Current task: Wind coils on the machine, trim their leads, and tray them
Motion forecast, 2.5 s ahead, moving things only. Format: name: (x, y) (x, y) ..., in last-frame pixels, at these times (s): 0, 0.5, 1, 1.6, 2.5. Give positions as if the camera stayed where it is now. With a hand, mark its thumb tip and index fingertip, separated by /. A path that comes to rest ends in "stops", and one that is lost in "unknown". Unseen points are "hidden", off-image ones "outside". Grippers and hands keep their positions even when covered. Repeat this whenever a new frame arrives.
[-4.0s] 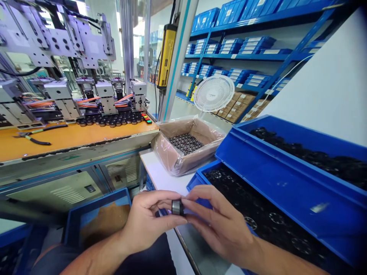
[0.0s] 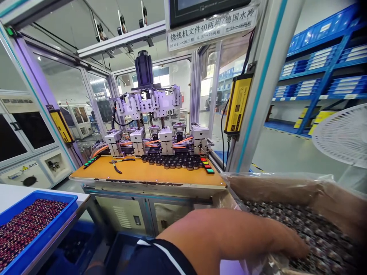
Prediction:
grey metal stator core: hidden hidden (193, 270) outside outside

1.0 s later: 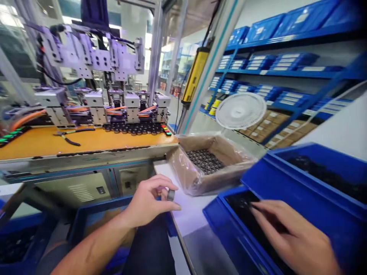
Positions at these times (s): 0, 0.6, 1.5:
grey metal stator core: (171, 195) (197, 240) (196, 240)
left hand: (184, 209)/(179, 190) (207, 267)/(203, 231) (207, 267)/(203, 230)

